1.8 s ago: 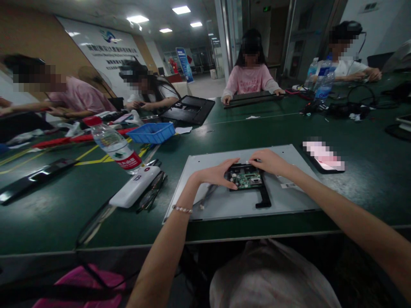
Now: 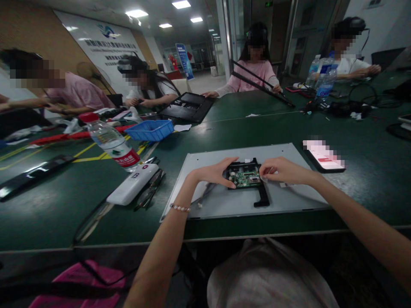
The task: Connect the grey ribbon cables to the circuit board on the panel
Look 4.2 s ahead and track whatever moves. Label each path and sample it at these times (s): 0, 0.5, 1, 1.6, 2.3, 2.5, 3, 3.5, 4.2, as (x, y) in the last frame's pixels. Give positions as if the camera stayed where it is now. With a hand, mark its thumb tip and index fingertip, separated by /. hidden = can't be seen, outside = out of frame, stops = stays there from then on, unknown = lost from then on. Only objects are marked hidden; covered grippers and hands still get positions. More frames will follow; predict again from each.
grey ribbon cable bundle: (203, 194) (203, 194) (203, 194) (203, 194) (205, 193) (211, 186) (214, 183) stops
long white tape strip: hidden hidden hidden (204, 178) (203, 175) (207, 181) (209, 182) stops
right hand: (266, 177)/(262, 179) (263, 176)/(255, 173) (263, 173)/(255, 172) (265, 170)/(256, 169) (266, 169)/(258, 171) (266, 169)/(258, 171) (270, 164)/(262, 165) (273, 165)/(266, 165) (267, 177)/(263, 175)

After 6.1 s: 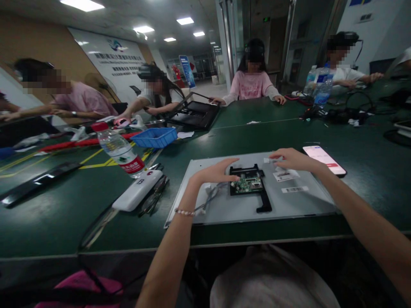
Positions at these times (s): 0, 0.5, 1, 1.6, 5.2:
small white tape square: (266, 160) (266, 160) (266, 160) (264, 159) (249, 165)
short translucent tape piece: (280, 171) (282, 172) (282, 170) hidden (267, 177)
left hand: (239, 180)/(240, 160) (234, 195)/(243, 164) (234, 194)/(235, 160) (233, 195)/(235, 161) (271, 203)/(278, 190)
right hand: (275, 165)/(268, 159) (286, 169)/(282, 171) (282, 161)/(279, 160) (267, 161)/(263, 162) (270, 176)/(265, 175)

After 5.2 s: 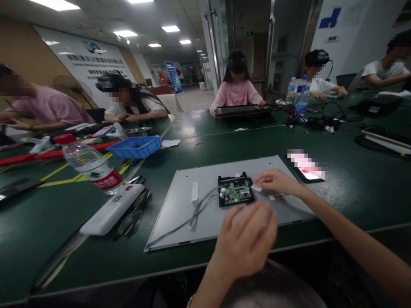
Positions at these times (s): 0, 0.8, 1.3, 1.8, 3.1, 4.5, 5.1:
grey ribbon cable bundle: (196, 213) (196, 213) (196, 213) (199, 208) (203, 204) (203, 204) (193, 218)
left hand: (259, 217)/(266, 202) (256, 205)/(257, 194) (248, 201)/(247, 186) (196, 204)/(199, 196) (204, 212)/(203, 199) (201, 198)/(206, 197) (230, 209)/(231, 193)
right hand: (259, 186)/(254, 185) (257, 193)/(249, 189) (268, 199)/(258, 189) (269, 205)/(260, 195) (268, 205)/(260, 195) (268, 205)/(259, 194) (261, 195)/(256, 198)

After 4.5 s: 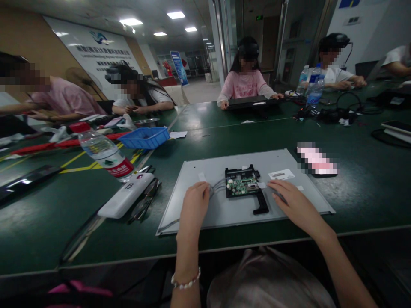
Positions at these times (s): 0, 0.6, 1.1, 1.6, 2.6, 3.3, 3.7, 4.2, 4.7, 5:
grey ribbon cable bundle: (211, 192) (203, 204) stops
small white tape square: (245, 168) (245, 168) (245, 168) (245, 168) (262, 163) (264, 160) (245, 166) stops
short translucent tape piece: (262, 185) (261, 184) (261, 181) (280, 174) stops
left hand: (208, 187)/(213, 186) (237, 198)/(239, 183) (244, 201)/(242, 185) stops
right hand: (275, 196)/(266, 185) (268, 186)/(263, 189) (267, 185)/(261, 186) (286, 176)/(276, 170) (265, 162)/(262, 163) (265, 160)/(262, 162) (247, 167)/(245, 170) (260, 163)/(255, 163) (282, 175)/(277, 171) (283, 174)/(276, 171)

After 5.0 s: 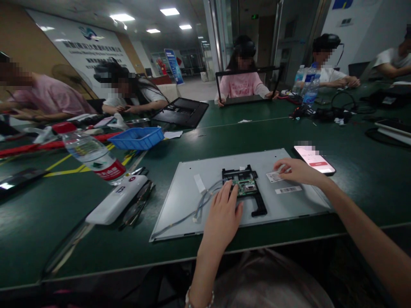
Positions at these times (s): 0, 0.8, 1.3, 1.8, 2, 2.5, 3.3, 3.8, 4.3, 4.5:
grey ribbon cable bundle: (199, 207) (199, 207) (199, 207) (199, 207) (199, 207) (205, 198) (211, 193) (211, 192) (207, 196) (212, 191)
long white tape strip: (199, 183) (199, 183) (199, 183) (199, 183) (199, 183) (199, 183) (205, 192) (212, 199) (213, 201) (215, 203)
short translucent tape piece: (277, 175) (267, 179) (261, 183) stops
left hand: (239, 204)/(239, 187) (246, 197)/(247, 182) (261, 198)/(262, 186) (259, 198)/(261, 186) (261, 199)/(262, 184) (206, 197)/(205, 187) (213, 204)/(214, 199) (210, 202)/(211, 192) (207, 200)/(206, 190) (220, 207)/(219, 192)
right hand: (280, 175)/(274, 171) (269, 178)/(267, 179) (263, 184)/(259, 184) (268, 190)/(258, 185) (273, 191)/(265, 185) (274, 195)/(267, 187) (274, 195)/(267, 188) (274, 196)/(267, 189) (275, 197)/(262, 193) (273, 200)/(257, 191)

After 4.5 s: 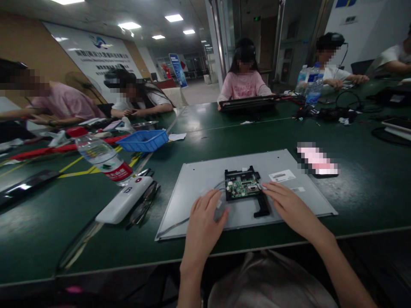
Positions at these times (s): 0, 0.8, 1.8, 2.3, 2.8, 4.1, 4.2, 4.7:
grey ribbon cable bundle: (215, 192) (208, 197) (202, 206) stops
long white tape strip: (218, 204) hidden (197, 190) stops
small white tape square: (245, 169) (245, 169) (244, 168) (249, 160) (252, 155) (254, 159) (249, 159) hidden
short translucent tape piece: (263, 187) (275, 179) hidden hidden hidden hidden hidden hidden
left hand: (223, 207)/(222, 193) (203, 194)/(205, 184) (255, 205)/(254, 187) stops
right hand: (276, 201)/(260, 192) (284, 191)/(273, 185) (249, 172)/(245, 169) (247, 162)/(246, 162) (254, 158)/(251, 160) (256, 159)/(253, 160) (249, 160)/(247, 161) (234, 172)/(232, 173)

